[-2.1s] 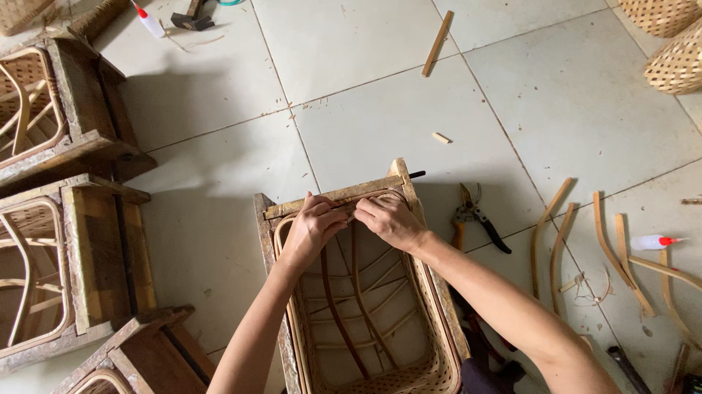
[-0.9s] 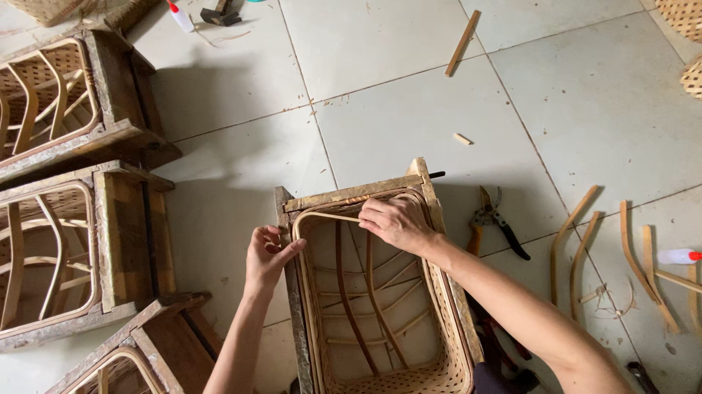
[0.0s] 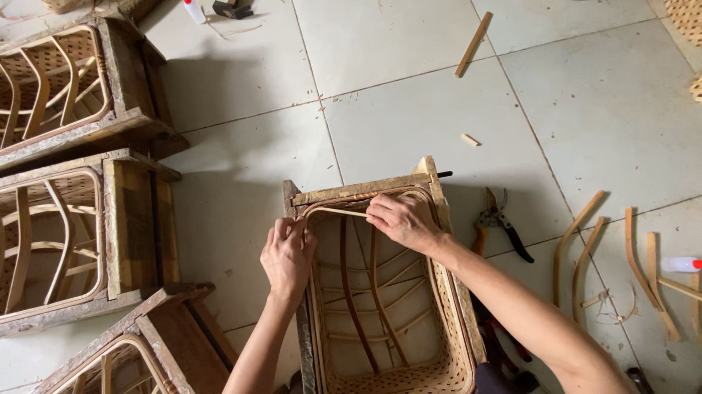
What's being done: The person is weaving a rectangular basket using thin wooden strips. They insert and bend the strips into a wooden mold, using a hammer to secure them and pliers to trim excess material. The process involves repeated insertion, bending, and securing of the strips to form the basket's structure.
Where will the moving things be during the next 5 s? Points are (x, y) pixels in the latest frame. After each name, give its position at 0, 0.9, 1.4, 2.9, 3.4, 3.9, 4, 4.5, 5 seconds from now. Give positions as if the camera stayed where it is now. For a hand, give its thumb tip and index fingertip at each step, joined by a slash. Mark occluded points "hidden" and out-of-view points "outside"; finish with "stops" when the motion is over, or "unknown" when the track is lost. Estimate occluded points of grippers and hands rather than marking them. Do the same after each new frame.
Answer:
left hand: (307, 231)/(301, 221) (369, 224)/(369, 213) (367, 224)/(368, 214) (370, 225)/(368, 215) (370, 225)/(367, 215) (371, 224)/(370, 215) (372, 223)/(368, 216) (374, 220)/(369, 212) (373, 212)/(372, 202)
right hand: (369, 219)/(371, 215) (385, 216)/(383, 209) (382, 216)/(383, 211) (382, 215)/(384, 211) (384, 215)/(385, 210) (411, 212)/(420, 190) (419, 209)/(426, 193) (403, 264)/(399, 255) outside

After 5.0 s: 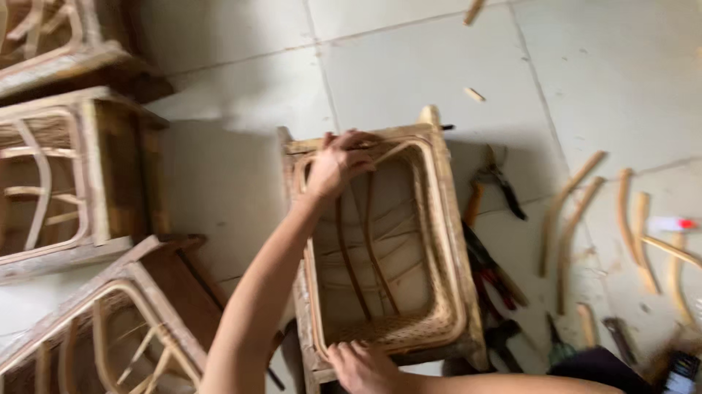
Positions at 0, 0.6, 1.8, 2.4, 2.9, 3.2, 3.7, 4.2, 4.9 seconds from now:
bent wooden rim hoop: (378, 250) (364, 251) (364, 254) (370, 254) (369, 255) (374, 253) (381, 250) (371, 255) (371, 252)
dark long-handled hammer: (507, 352) (507, 352) (507, 352) (535, 325) (525, 321) (445, 339) (392, 341) (407, 312) (506, 235)
left hand: (371, 167)/(370, 157) (362, 176)/(357, 165) (362, 169)/(358, 160) (367, 171)/(363, 160) (367, 171)/(362, 161) (369, 166)/(366, 156) (372, 165)/(368, 158) (366, 169)/(363, 159) (365, 174)/(361, 163)
right hand: (334, 375)/(332, 349) (491, 185)/(484, 175) (523, 350)/(522, 336) (481, 328)/(449, 300) (469, 312)/(440, 297) (427, 342)/(402, 305) (394, 355)/(377, 319) (406, 330)/(382, 292) (499, 201)/(514, 193)

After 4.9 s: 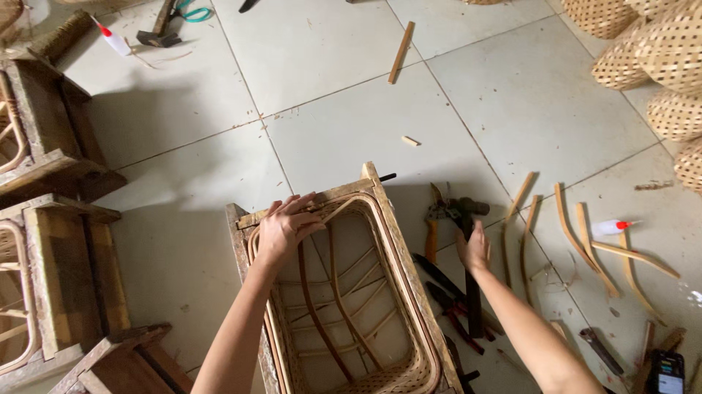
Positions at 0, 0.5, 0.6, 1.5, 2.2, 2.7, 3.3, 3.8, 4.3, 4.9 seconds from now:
left hand: (322, 229)/(317, 219) (324, 225)/(319, 217) (325, 225)/(320, 216) (323, 226)/(316, 219) (320, 223)/(313, 216) (317, 222)/(306, 203) (318, 219)/(313, 202) (316, 214)/(313, 203) stops
right hand: (459, 229)/(471, 219) (375, 225)/(370, 222) (330, 274)/(326, 275) (270, 309)/(275, 314) (348, 267)/(332, 266) (398, 265)/(381, 250) (396, 269)/(380, 254) (368, 268)/(355, 255) (277, 313)/(274, 324) (391, 264)/(378, 248)

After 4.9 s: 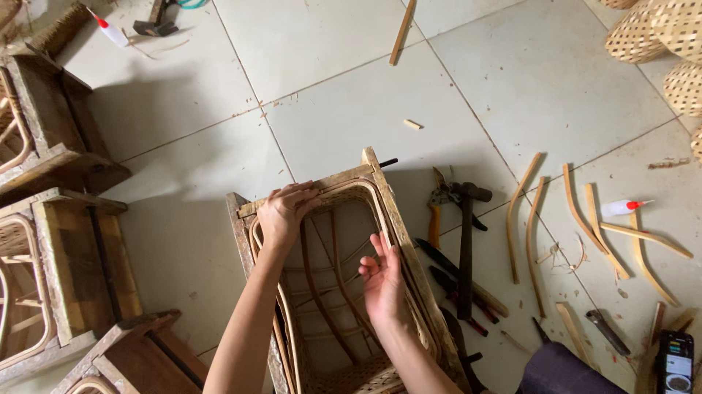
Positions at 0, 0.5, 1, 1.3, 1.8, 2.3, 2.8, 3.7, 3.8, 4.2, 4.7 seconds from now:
long curved wooden strip: (509, 212) (509, 212) (509, 212) (509, 212) (509, 212) (513, 227) (524, 141) (375, 267) (379, 267) (392, 270) (396, 271)
left hand: (317, 199)/(314, 190) (315, 198)/(314, 190) (313, 205)/(314, 191) (314, 204)/(313, 190) (312, 205)/(312, 192) (303, 209)/(302, 202) (313, 201)/(310, 193) (319, 195)/(317, 186) stops
right hand: (394, 249)/(382, 233) (347, 233)/(336, 220) (332, 199)/(319, 183) (332, 199)/(320, 183) (329, 197)/(311, 185) (498, 165)/(520, 148) (512, 103)/(518, 90) (342, 203)/(343, 213) (346, 208)/(348, 214) (355, 214)/(358, 215) (361, 219)/(362, 214)

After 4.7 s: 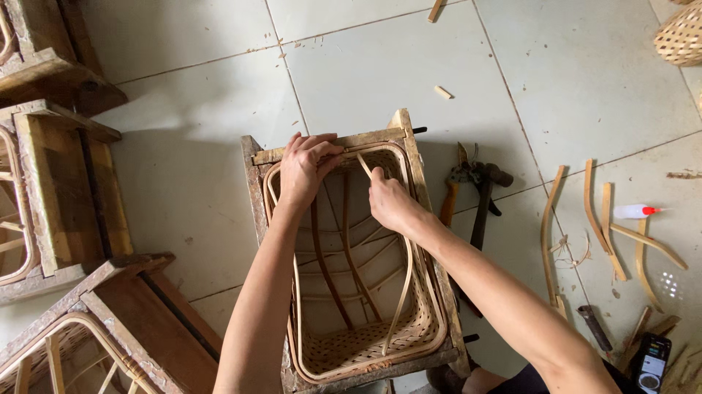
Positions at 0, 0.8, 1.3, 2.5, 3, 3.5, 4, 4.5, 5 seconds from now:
bent wooden rim hoop: (358, 263) (350, 266) (339, 264) (360, 261) (359, 258) (359, 257) (359, 258) (349, 265) (332, 250)
dark long-handled hammer: (482, 221) (482, 221) (482, 221) (482, 221) (482, 221) (482, 221) (482, 221) (482, 221) (471, 231)
long curved wooden strip: (408, 247) (396, 260) (398, 254) stops
long curved wooden strip: (545, 233) (545, 233) (548, 243) (408, 230) (361, 251) (370, 255) (370, 257) (362, 269) (362, 269)
left hand: (339, 157)/(337, 149) (335, 161)/(334, 150) (283, 174)/(290, 170) (304, 160)/(309, 152) (304, 162)/(308, 153) (303, 162)/(308, 152) (304, 163)/(310, 153) (297, 170)/(306, 155) (263, 188)/(294, 167)
right hand: (374, 189)/(375, 184) (366, 189)/(365, 189) (541, 176)/(562, 162) (418, 112)/(392, 116) (343, 157)/(333, 167) (336, 175)/(339, 178) (343, 188)/(340, 177) (384, 201)/(379, 179) (468, 243)/(476, 219)

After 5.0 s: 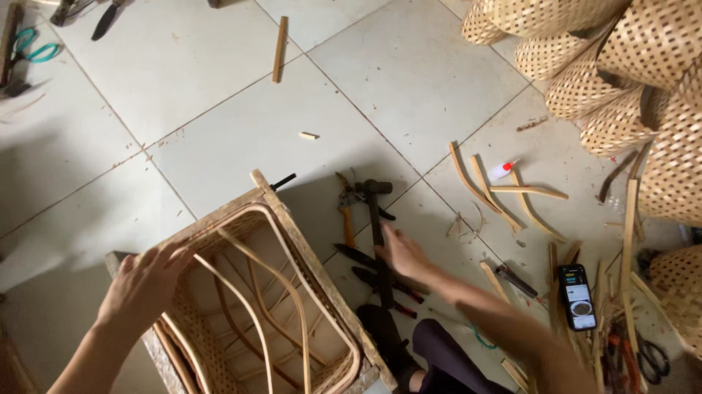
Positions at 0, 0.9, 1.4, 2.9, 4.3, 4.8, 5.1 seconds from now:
bent wooden rim hoop: (258, 306) (275, 310) (277, 308) (284, 304) (279, 307) (281, 306) (284, 302)
dark long-handled hammer: (378, 235) (386, 203) stops
red and black handled pliers: (386, 290) (383, 282) (394, 271) (247, 252) (272, 244) (229, 270) (207, 280)
left hand: (164, 278)/(189, 246) (179, 265)/(214, 221) (186, 260)/(218, 215) (201, 253)/(216, 221) (236, 226)/(237, 211) (164, 251)/(144, 251) (172, 254)/(146, 262)
right hand: (387, 246)/(386, 221) (400, 301)/(395, 267) (399, 271)/(396, 262) (263, 254)/(274, 252) (279, 239)/(287, 245) (251, 269)/(258, 270) (217, 278)/(229, 282)

